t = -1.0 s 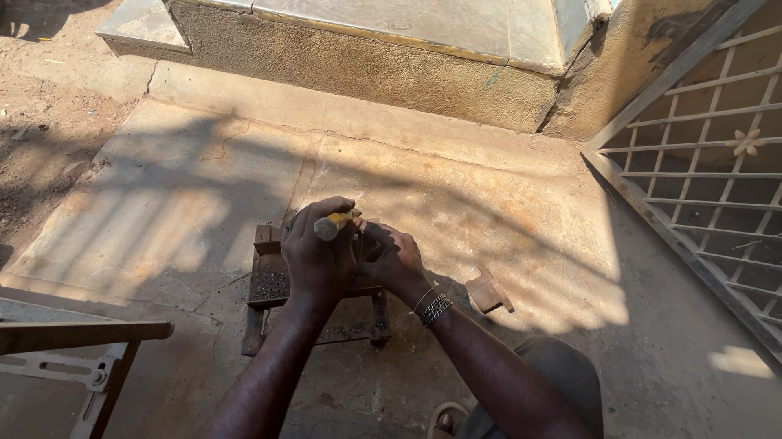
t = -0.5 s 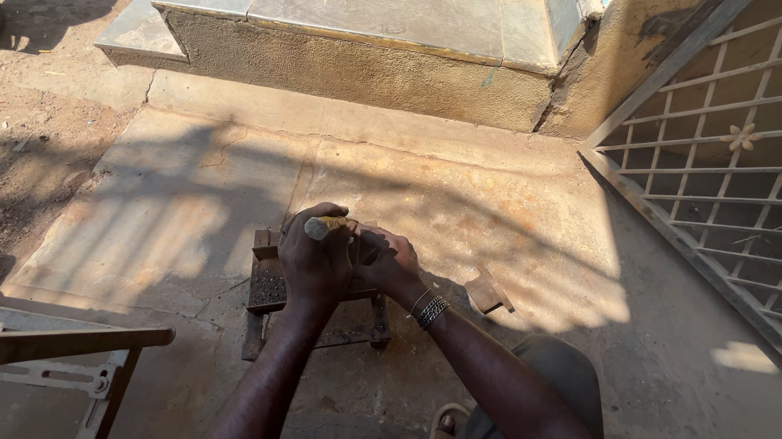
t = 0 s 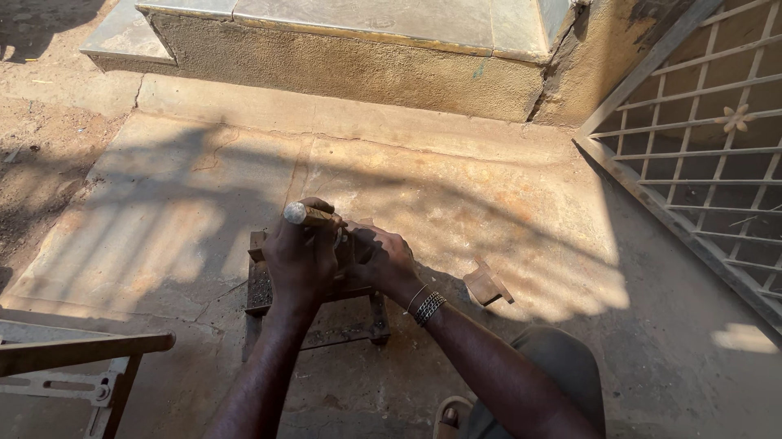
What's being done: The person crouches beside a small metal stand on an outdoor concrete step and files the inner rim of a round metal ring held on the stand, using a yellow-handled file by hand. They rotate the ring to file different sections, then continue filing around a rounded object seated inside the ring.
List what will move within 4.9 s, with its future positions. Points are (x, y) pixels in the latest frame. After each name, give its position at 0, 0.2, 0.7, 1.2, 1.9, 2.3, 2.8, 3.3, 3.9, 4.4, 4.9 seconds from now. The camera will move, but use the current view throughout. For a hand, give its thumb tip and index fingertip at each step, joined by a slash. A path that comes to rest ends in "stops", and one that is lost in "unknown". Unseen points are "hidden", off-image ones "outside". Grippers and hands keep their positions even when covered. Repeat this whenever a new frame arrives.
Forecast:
yellow-handled file: (313, 216) (329, 215) (318, 211) (319, 208) (317, 207) (308, 224) (301, 214) (317, 215) (299, 210) (296, 213) (291, 220)
round metal ring: (346, 250) (348, 250) (342, 249) (343, 248) (339, 248) (336, 245) (329, 245) stops
left hand: (329, 220)/(322, 211) (338, 226)/(332, 220) (334, 222)/(329, 218) (334, 221)/(326, 219) (330, 225)/(325, 223) (325, 218)/(322, 208) (318, 217)/(319, 209) stops

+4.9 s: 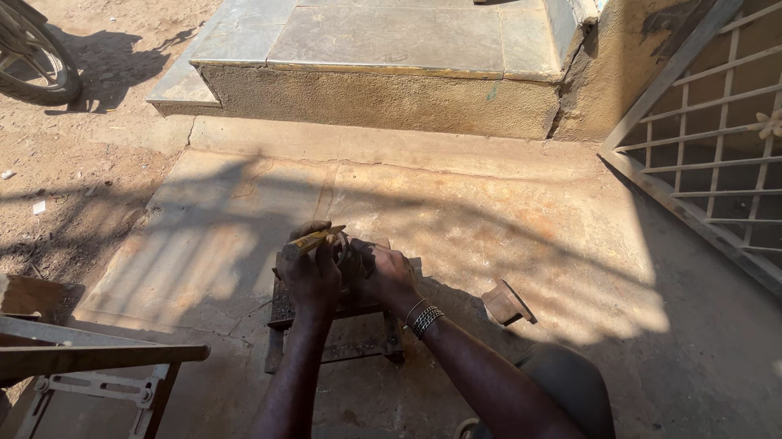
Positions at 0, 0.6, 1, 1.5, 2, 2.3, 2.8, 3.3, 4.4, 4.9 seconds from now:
yellow-handled file: (310, 240) (325, 236) (313, 246) (325, 240) (323, 238) (311, 238) (296, 236) (284, 244) (307, 237) (323, 221)
round metal ring: (348, 260) (348, 262) (346, 262) (348, 262) (344, 260) (339, 258) (335, 258) (332, 257) (339, 257) (347, 259)
left hand: (333, 236)/(331, 234) (332, 245)/(330, 234) (330, 247)/(329, 235) (330, 243)/(334, 235) (335, 244)/(334, 233) (327, 245)/(326, 232) (320, 239)/(316, 228) (316, 241)/(312, 228) (325, 243)/(319, 230) (333, 223)/(334, 223)

